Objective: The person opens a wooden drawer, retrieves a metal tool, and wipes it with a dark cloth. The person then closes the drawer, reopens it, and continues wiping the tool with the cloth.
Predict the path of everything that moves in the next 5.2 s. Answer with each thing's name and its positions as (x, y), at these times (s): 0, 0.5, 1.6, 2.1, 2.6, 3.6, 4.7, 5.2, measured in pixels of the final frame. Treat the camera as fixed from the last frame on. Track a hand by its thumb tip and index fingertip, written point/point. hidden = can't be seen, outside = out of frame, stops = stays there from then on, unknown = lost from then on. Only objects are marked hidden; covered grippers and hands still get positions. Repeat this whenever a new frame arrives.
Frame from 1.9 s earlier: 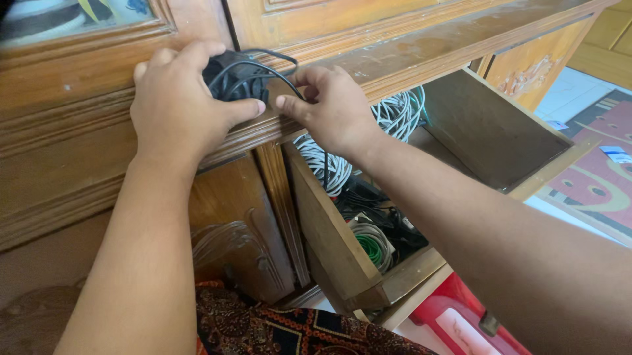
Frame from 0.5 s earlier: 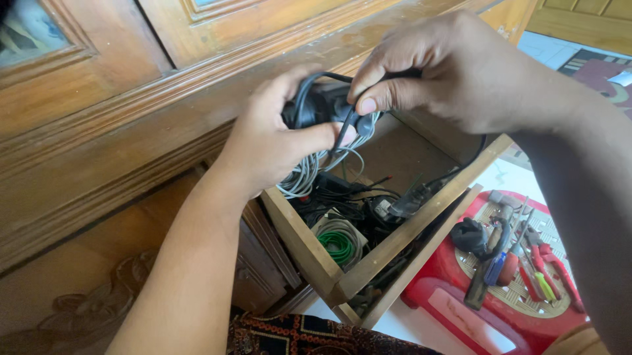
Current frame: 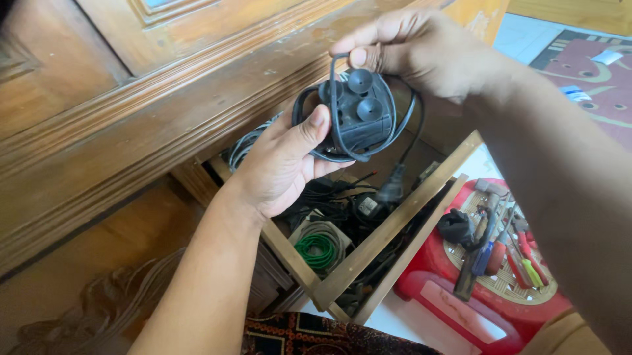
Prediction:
black water pump with power cord: (355, 113) (401, 67) (316, 176) (294, 194) (312, 193) (360, 189) hidden hidden
large wooden drawer with carved front and lock: (355, 202) (355, 202) (355, 202) (355, 202) (355, 202) (413, 155) (376, 151) (346, 143)
left hand: (320, 107)/(345, 85) (406, 86)/(374, 30) (305, 197)/(317, 161) (285, 213)/(274, 195) (344, 179)/(319, 163) (490, 157)/(498, 146) (435, 186)/(446, 147) (415, 145)/(419, 113)
right hand: (361, 59)/(341, 51) (454, 36)/(373, 54) (362, 137)/(378, 96) (362, 142)/(370, 115) (379, 131)/(379, 115) (538, 161)/(538, 143) (513, 235)/(494, 182) (508, 247)/(486, 203)

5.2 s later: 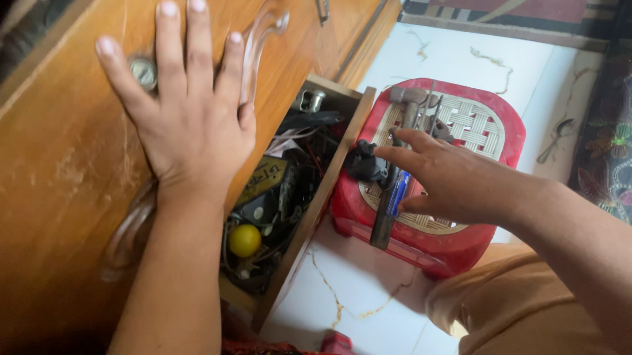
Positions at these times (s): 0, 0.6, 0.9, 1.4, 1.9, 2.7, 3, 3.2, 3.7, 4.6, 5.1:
large wooden drawer with carved front and lock: (128, 138) (127, 165) (151, 183) stops
yellow number plate: (263, 177) (263, 177) (263, 177) (263, 177) (224, 198) (237, 190) (237, 190) (237, 190) (237, 190) (237, 190) (214, 186)
black perforated metal bar: (311, 119) (311, 119) (311, 119) (273, 151) (264, 147) stops
yellow ball: (244, 240) (244, 240) (244, 240) (244, 240) (244, 240) (230, 246) (228, 242) (228, 239) (226, 232) stops
left hand: (249, 103)/(234, 49) (201, 137)/(201, 108) (281, 172)/(280, 157) (305, 177)/(298, 152) (284, 217)/(266, 175) (253, 251)/(225, 208) (255, 234)/(263, 232) (271, 234)/(264, 231) (296, 228)/(286, 219) (275, 220)/(276, 213) (259, 212)/(244, 210)
right hand: (406, 208)/(381, 150) (391, 253)/(359, 204) (382, 250)/(356, 205) (380, 230)/(357, 189) (370, 233)/(355, 192) (364, 221)/(343, 175) (376, 219)/(358, 177) (364, 223)/(349, 177) (367, 223)/(349, 180) (362, 219)/(345, 177) (366, 223)/(344, 180)

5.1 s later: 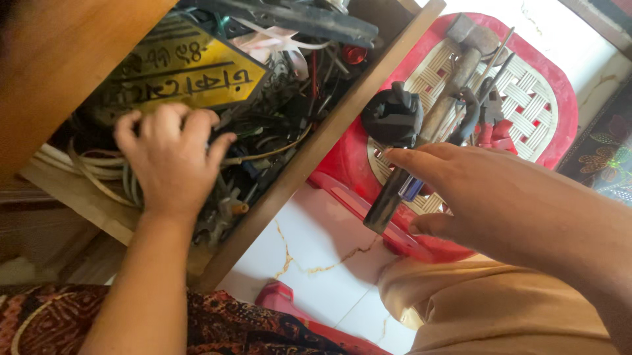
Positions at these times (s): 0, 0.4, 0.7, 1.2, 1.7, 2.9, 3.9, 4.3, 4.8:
yellow number plate: (183, 71) (192, 63) (192, 63) (192, 63) (192, 63) (187, 84) (179, 79) (163, 98) (171, 100)
thin silver metal rod: (219, 185) (215, 179) (213, 170) (208, 165) (216, 169) (80, 251) stops
left hand: (231, 139)/(210, 128) (223, 134)/(206, 120) (220, 130)/(207, 123) (221, 137)/(211, 123) (216, 135)/(209, 111) (283, 142)/(274, 127) (293, 128)/(307, 117) (233, 177)/(258, 168) (219, 193)/(237, 178)
right hand: (415, 227)/(393, 150) (412, 221)/(389, 146) (412, 222)/(389, 145) (416, 224)/(393, 147) (417, 222)/(395, 151) (413, 228)/(396, 163) (420, 215)/(395, 150) (419, 222)/(397, 159) (413, 232)/(394, 161)

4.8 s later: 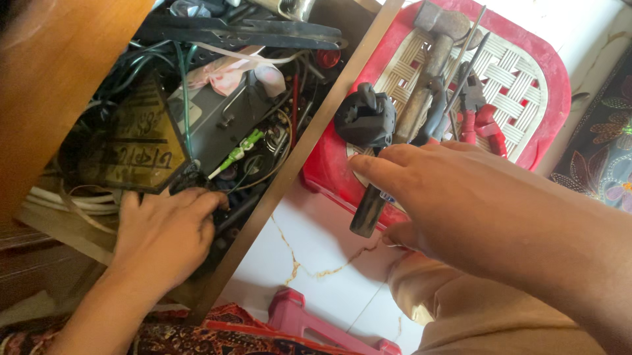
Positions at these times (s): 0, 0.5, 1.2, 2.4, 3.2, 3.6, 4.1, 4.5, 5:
metal scissor jack: (264, 6) (264, 6) (264, 6) (264, 6) (265, 1) outside outside outside (386, 1)
yellow number plate: (136, 140) (136, 140) (167, 146) (290, 151) stops
black perforated metal bar: (242, 33) (242, 33) (242, 33) (281, 97) (266, 116) stops
left hand: (206, 221)/(223, 202) (187, 238)/(200, 219) (231, 220)/(225, 200) (292, 127)/(289, 96) outside/(294, 24) (315, 5)/(268, 29) outside outside/(338, 10) outside/(391, 15)
right hand: (387, 238)/(359, 164) (391, 240)/(360, 161) (397, 234)/(368, 165) (425, 230)/(396, 161) (438, 219)/(412, 177) (439, 213)/(409, 162) (445, 203)/(425, 133) (467, 157)/(455, 74) (468, 76)/(467, 46)

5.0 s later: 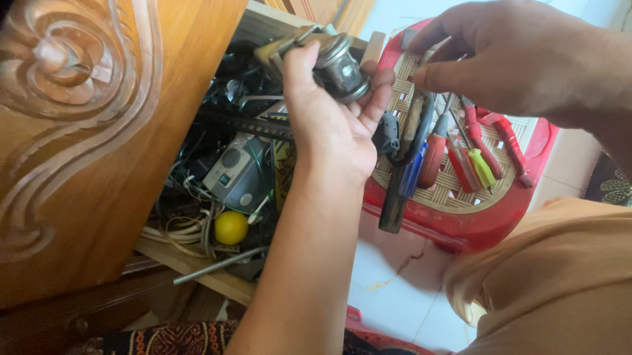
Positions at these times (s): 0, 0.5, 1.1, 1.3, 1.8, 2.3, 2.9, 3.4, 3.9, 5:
metal scissor jack: (306, 57) (359, 117) (369, 150) (365, 152) (366, 168) (408, 98) (548, 89) (525, 122) (516, 121) (511, 76)
black perforated metal bar: (257, 125) (257, 125) (257, 125) (257, 125) (257, 125) (257, 125) (257, 125) (257, 125) (257, 125) (269, 109)
left hand: (307, 46)/(344, 52) (371, 165)/(407, 166) (400, 245)/(383, 218) (400, 255)/(381, 223) (410, 267)/(388, 230) (416, 241)/(406, 189) (510, 194)/(521, 151) (487, 200)/(497, 178) (494, 208)/(502, 171) (292, 135)/(284, 96)
right hand: (421, 79)/(421, 53) (402, 80)/(392, 106) (356, 152)/(352, 162) (355, 152)/(351, 176) (366, 146)/(355, 177) (430, 70)/(394, 105) (563, 66)/(553, 89) (535, 102)/(530, 124) (532, 96)/(529, 122) (373, 171)/(373, 108)

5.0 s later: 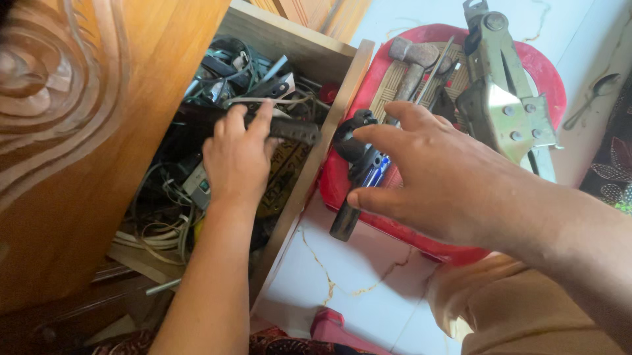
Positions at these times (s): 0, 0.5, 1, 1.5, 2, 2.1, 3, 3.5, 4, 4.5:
shallow wooden drawer: (232, 163) (232, 163) (232, 163) (232, 163) (232, 163) (232, 163) (240, 146) (189, 147) (194, 136) (209, 120)
thin silver metal rod: (168, 286) (168, 286) (168, 286) (168, 286) (186, 275) (156, 275) (236, 223) hidden hidden hidden
black perforated metal bar: (252, 123) (271, 115) (264, 100) (234, 108) (234, 108) (234, 108) (234, 108) (234, 108) hidden hidden
left hand: (277, 141)/(269, 102) (341, 110)/(344, 69) (286, 111)/(268, 74) (258, 205)/(253, 178) (170, 263)/(170, 265) (123, 276)/(123, 277) (293, 246)/(278, 199) (215, 225)/(194, 188) (247, 191)/(250, 160) (226, 149)/(220, 112)
right hand: (357, 199)/(362, 130) (351, 186)/(363, 124) (354, 188)/(356, 119) (324, 133)/(341, 109) (287, 220)/(295, 149) (285, 217)/(297, 150) (295, 157)/(296, 142) (229, 165)/(211, 128) (219, 141)/(229, 112) (204, 137)/(232, 87)

